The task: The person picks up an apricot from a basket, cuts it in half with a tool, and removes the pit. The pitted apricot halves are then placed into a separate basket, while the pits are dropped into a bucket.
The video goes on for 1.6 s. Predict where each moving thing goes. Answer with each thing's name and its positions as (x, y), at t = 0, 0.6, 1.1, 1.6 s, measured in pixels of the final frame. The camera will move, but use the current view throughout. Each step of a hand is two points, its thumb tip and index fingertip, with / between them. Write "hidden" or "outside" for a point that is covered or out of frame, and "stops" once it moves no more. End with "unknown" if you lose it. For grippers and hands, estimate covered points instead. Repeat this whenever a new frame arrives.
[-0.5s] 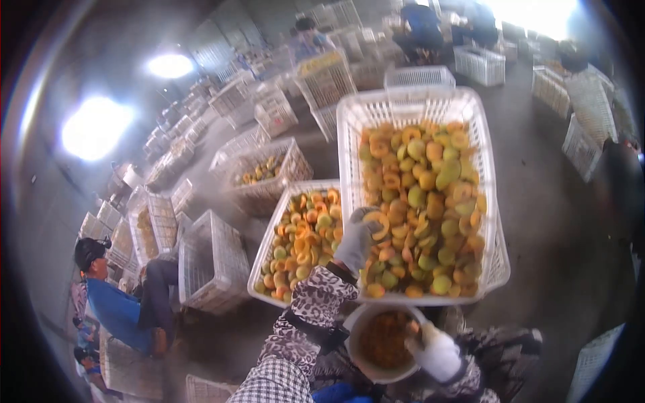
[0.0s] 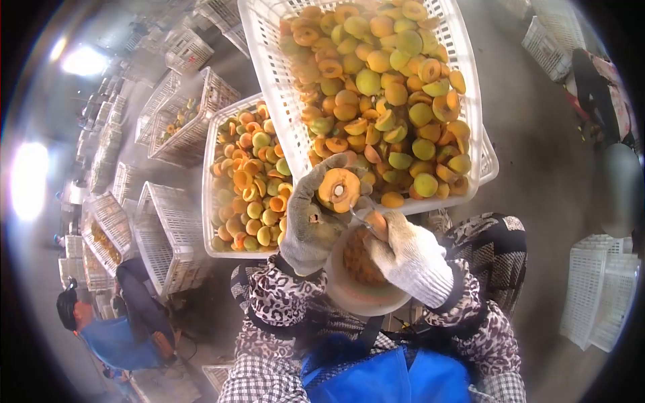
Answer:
orange apricot half: (339, 189) (345, 220) (362, 216) (347, 232)
metal pitting tool with orange handle: (372, 222) (357, 234) (367, 239) (353, 258)
left hand: (321, 174)/(342, 160) (331, 190)/(350, 196) (350, 185)/(369, 198) (343, 202)/(354, 213)
right hand: (372, 241)/(380, 220) (366, 253)/(366, 242) (362, 259)/(359, 262) (355, 285)/(352, 277)

